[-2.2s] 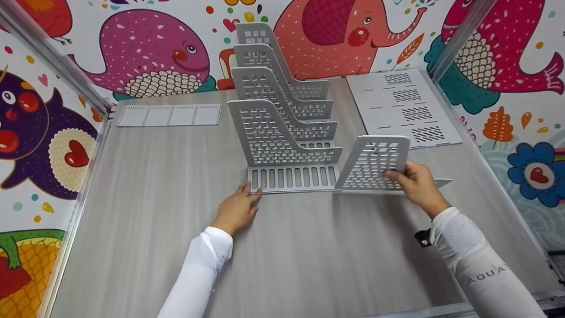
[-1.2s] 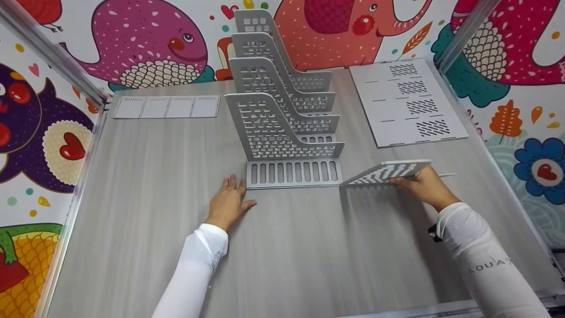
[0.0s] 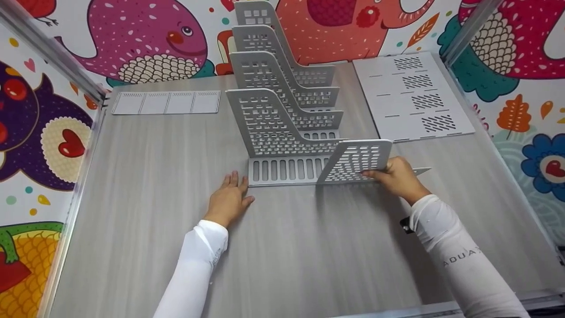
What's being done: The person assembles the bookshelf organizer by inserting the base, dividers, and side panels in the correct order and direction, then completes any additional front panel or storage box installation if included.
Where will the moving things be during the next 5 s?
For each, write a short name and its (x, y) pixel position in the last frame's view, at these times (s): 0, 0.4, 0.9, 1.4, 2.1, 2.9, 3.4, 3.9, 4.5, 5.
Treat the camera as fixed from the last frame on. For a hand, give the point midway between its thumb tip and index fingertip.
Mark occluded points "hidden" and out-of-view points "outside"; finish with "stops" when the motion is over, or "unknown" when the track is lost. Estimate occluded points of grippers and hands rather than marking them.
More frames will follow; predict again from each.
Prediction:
gray perforated L-shaped side panel: (356, 164) (335, 163) (329, 164) (312, 164) (297, 165) (275, 168) (275, 166) (275, 163) (291, 162) (319, 156)
gray organizer frame with slotted plate and dividers: (288, 109) (288, 109) (288, 109) (288, 109) (288, 109) (288, 109) (288, 109) (288, 109) (296, 101) (320, 95)
large gray four-section vented panel: (411, 95) (411, 95) (411, 95) (411, 95) (411, 95) (411, 95) (411, 95) (411, 95) (424, 132) (437, 143)
right hand: (363, 177) (347, 178) (339, 179) (320, 178) (309, 179) (289, 180) (294, 173) (379, 144) (408, 173) (420, 192)

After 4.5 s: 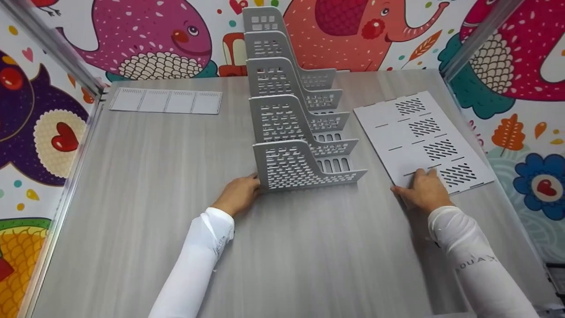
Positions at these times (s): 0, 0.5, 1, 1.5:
gray perforated L-shaped side panel: (290, 168) (319, 164) (347, 162) (355, 163)
gray organizer frame with slotted plate and dividers: (298, 108) (323, 103) (344, 102) (349, 102)
large gray four-section vented panel: (422, 145) (436, 157) (455, 135) (517, 79)
left hand: (266, 192) (290, 189) (310, 188) (315, 187)
right hand: (405, 185) (416, 204) (459, 179) (559, 133)

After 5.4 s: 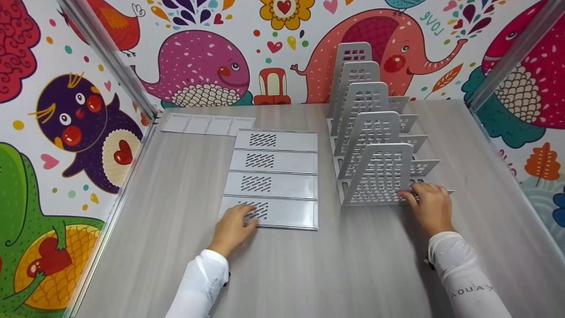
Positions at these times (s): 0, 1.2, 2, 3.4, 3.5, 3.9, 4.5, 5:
gray perforated L-shaped side panel: (382, 178) (410, 182) (428, 195) (429, 181) (434, 182) (435, 185) (430, 182) (419, 182)
large gray four-section vented panel: (273, 175) (244, 214) (255, 210) (266, 178) stops
left hand: (258, 220) (280, 222) (254, 222) (257, 197) stops
right hand: (406, 197) (431, 203) (444, 202) (435, 189) (438, 190) (439, 190) (440, 190) (435, 189)

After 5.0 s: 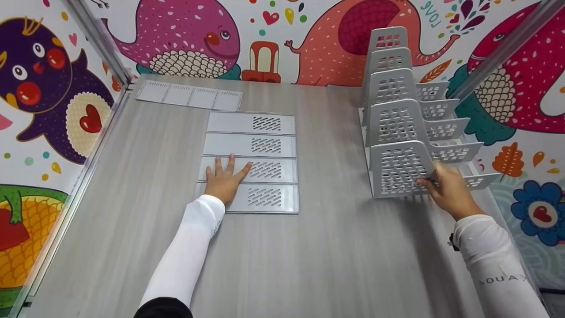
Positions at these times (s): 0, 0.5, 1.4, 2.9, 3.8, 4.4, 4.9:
gray perforated L-shaped side panel: (405, 171) (384, 173) (369, 199) (388, 204) (376, 202) stops
gray organizer frame with slotted plate and dividers: (411, 111) (398, 108) (389, 128) (384, 132) (376, 129) stops
right hand: (418, 179) (403, 176) (381, 193) (328, 204) (315, 204) (320, 208) (312, 208)

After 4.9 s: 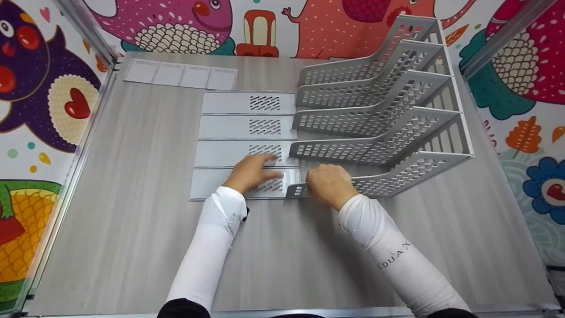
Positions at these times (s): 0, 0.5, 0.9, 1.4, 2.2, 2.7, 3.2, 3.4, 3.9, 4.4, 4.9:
left hand: (281, 172) (295, 153) (293, 155) (292, 161) (292, 164) (289, 131) (300, 118) (298, 123) (293, 130) stops

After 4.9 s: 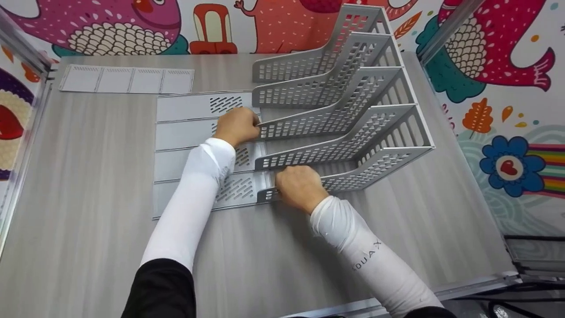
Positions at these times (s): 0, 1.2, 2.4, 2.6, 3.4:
left hand: (258, 130) (254, 103) (249, 76) (249, 76) (248, 102)

